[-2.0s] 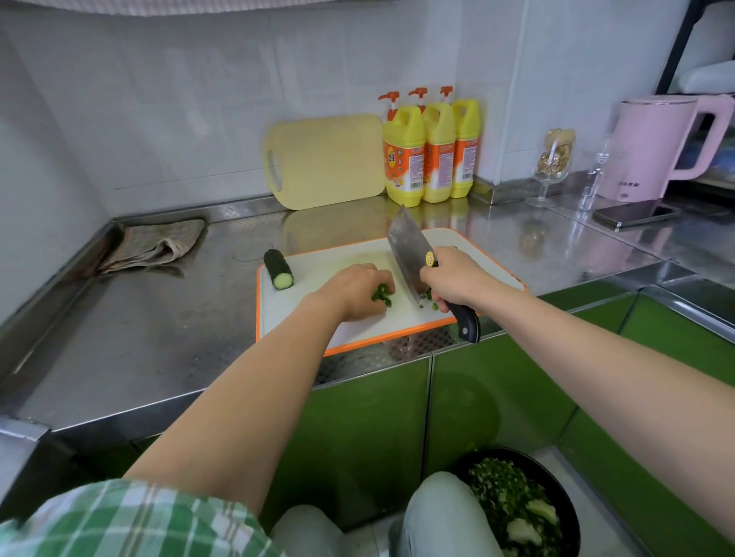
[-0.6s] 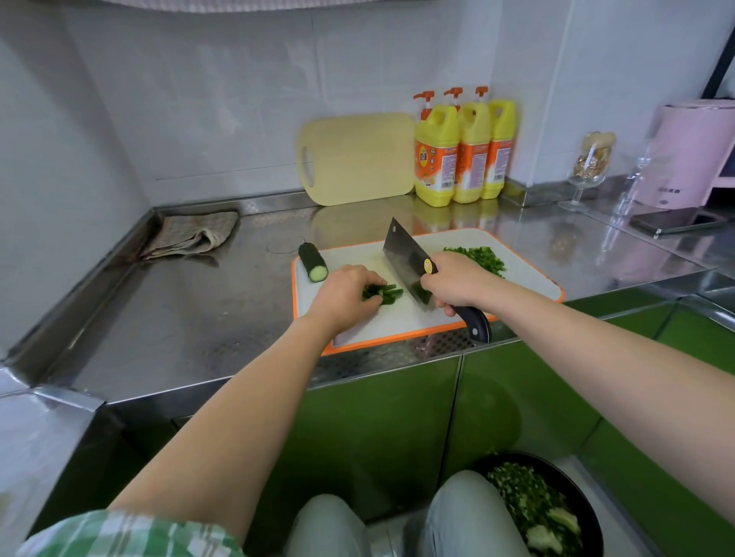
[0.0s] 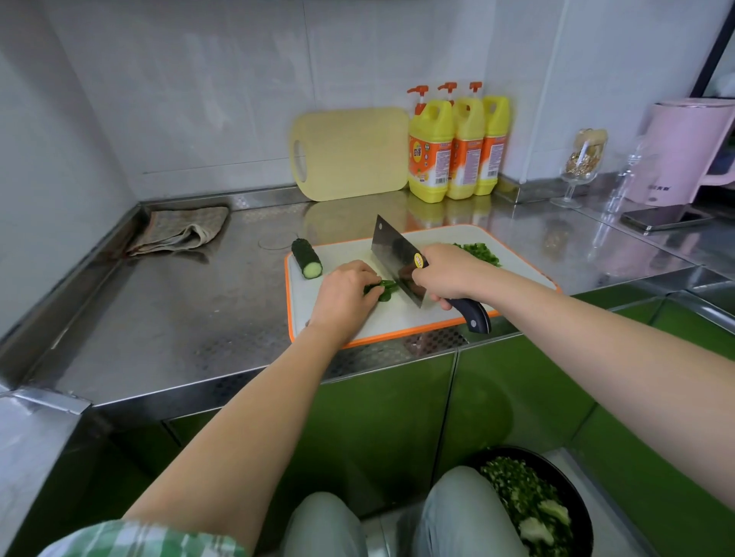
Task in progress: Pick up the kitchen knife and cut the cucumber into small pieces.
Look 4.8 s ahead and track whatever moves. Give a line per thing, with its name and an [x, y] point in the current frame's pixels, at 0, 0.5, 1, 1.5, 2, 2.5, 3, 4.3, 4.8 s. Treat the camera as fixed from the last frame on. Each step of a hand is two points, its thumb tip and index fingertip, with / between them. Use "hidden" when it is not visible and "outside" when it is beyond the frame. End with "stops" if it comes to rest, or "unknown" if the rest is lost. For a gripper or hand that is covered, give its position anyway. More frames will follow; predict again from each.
cleaver with black handle: [410, 263] [400, 267] [404, 259] [401, 264] [453, 247] [414, 259] [402, 267] [398, 260] [390, 266]
left hand: [379, 287]/[379, 286] [379, 287]/[381, 288] [378, 285]/[380, 284] [378, 286]/[379, 284] [420, 260]/[410, 252] [378, 291]/[376, 279] stops
right hand: [423, 272]/[424, 278] [423, 286]/[417, 294] [421, 269]/[420, 277] [418, 279]/[416, 284] [463, 260]/[464, 262] [430, 273]/[431, 274] [420, 278]/[419, 286] [415, 271]/[413, 278] [408, 283]/[405, 288]

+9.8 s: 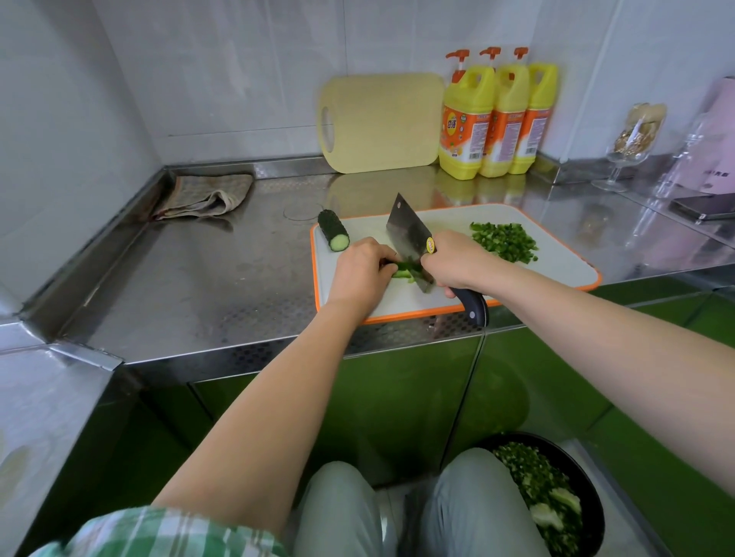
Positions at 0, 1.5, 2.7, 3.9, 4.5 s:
right hand: [436, 260]/[434, 265] [433, 258]/[430, 267] [423, 262]/[424, 270] [425, 251]/[423, 257] [426, 255]/[428, 258]

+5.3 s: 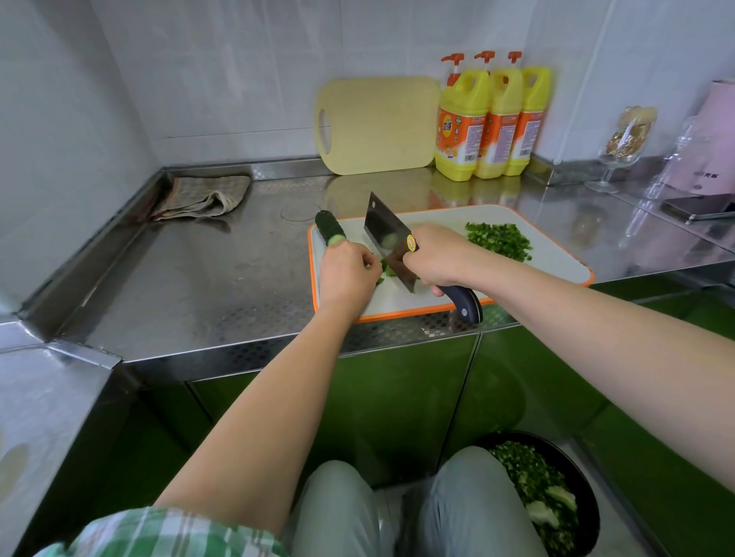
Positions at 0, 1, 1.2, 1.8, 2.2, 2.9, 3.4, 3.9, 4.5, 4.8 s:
cleaver with black handle: [401, 245] [395, 246] [390, 243] [418, 238] [402, 252] [405, 247] [391, 250] [403, 249] [394, 246] [396, 249]
left hand: [370, 260]/[371, 275] [372, 263]/[377, 265] [373, 262]/[376, 269] [374, 251]/[373, 263] [380, 277]/[370, 267] [380, 270]/[374, 264] [382, 273]/[374, 271] [375, 273]/[371, 271] stops
right hand: [417, 254]/[416, 259] [416, 258]/[412, 265] [408, 259]/[407, 269] [432, 251]/[431, 255] [417, 264]/[418, 270] [423, 257]/[425, 260] [412, 277]/[409, 284] [419, 261]/[420, 267] [410, 265]/[406, 270] [412, 263]/[411, 267]

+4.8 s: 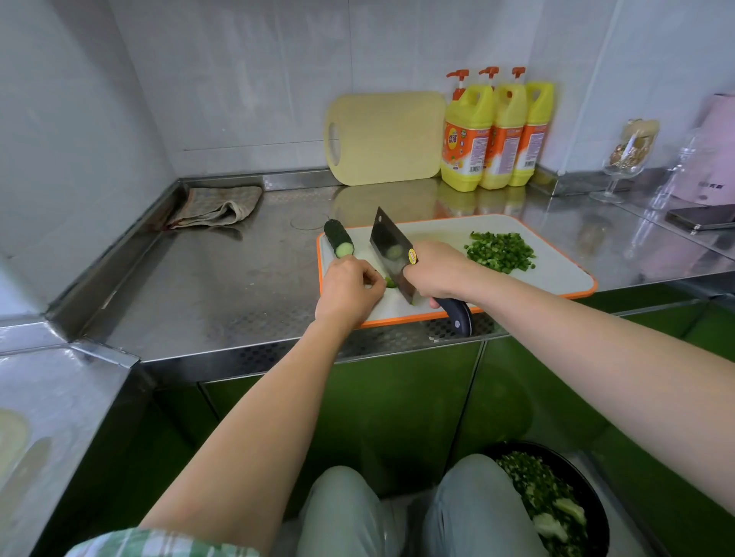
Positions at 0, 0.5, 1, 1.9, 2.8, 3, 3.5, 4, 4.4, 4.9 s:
cleaver with black handle: [402, 256] [407, 250] [403, 260] [432, 258] [419, 254] [452, 254] [474, 249] [490, 224] [485, 223] [440, 238]
small cucumber sliver: hidden hidden hidden hidden hidden hidden hidden [443, 234] [444, 240] [415, 261]
left hand: [377, 278]/[376, 286] [381, 279]/[380, 286] [382, 279]/[380, 287] [351, 264]/[359, 259] [369, 256]/[373, 245] [371, 256]/[377, 250] [391, 258]/[396, 253] [430, 232]/[439, 217] [435, 231]/[438, 231] [405, 256]/[403, 259]
right hand: [417, 270]/[416, 274] [417, 264]/[420, 270] [418, 276]/[417, 284] [443, 267]/[438, 274] [430, 266]/[430, 268] [463, 265]/[461, 271] [485, 261]/[483, 266] [495, 229]/[495, 229] [489, 231]/[487, 231] [452, 250]/[451, 256]

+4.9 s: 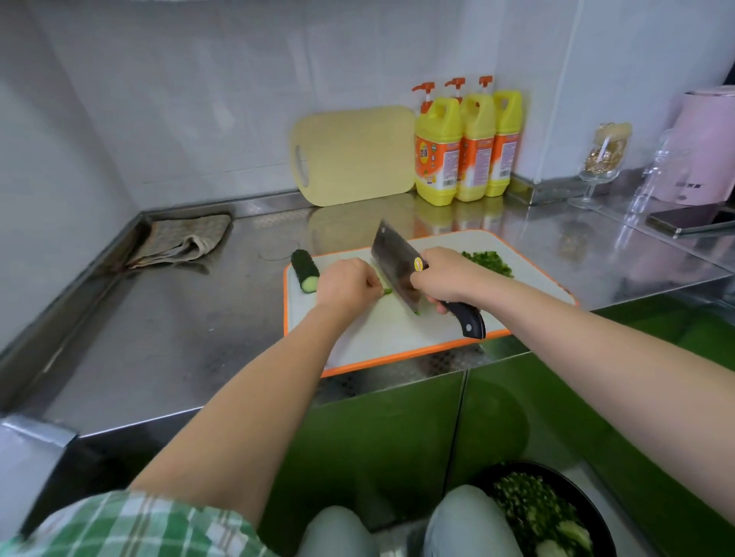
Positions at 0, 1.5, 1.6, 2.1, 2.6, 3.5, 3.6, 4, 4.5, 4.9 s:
cleaver with black handle: [408, 268] [400, 272] [403, 272] [395, 287] [426, 273] [436, 270] [431, 272] [411, 291] [407, 279] [410, 283]
small cucumber sliver: [386, 291] [384, 298] [385, 298] [399, 308] [415, 319] [413, 315] [411, 315] [400, 314] stops
left hand: [376, 286]/[374, 289] [377, 292]/[378, 299] [374, 294]/[377, 299] [349, 284]/[358, 277] [386, 289]/[393, 283] [421, 322]/[396, 319] [399, 312]/[392, 316] [382, 306]/[386, 312] [383, 311]/[373, 321] [376, 309]/[373, 322]
right hand: [422, 280]/[421, 286] [414, 287]/[412, 294] [418, 284]/[416, 290] [409, 299]/[411, 306] [441, 287]/[441, 292] [444, 283]/[449, 284] [443, 285]/[447, 285] [428, 296]/[431, 302] [422, 289]/[422, 294] [426, 295]/[422, 300]

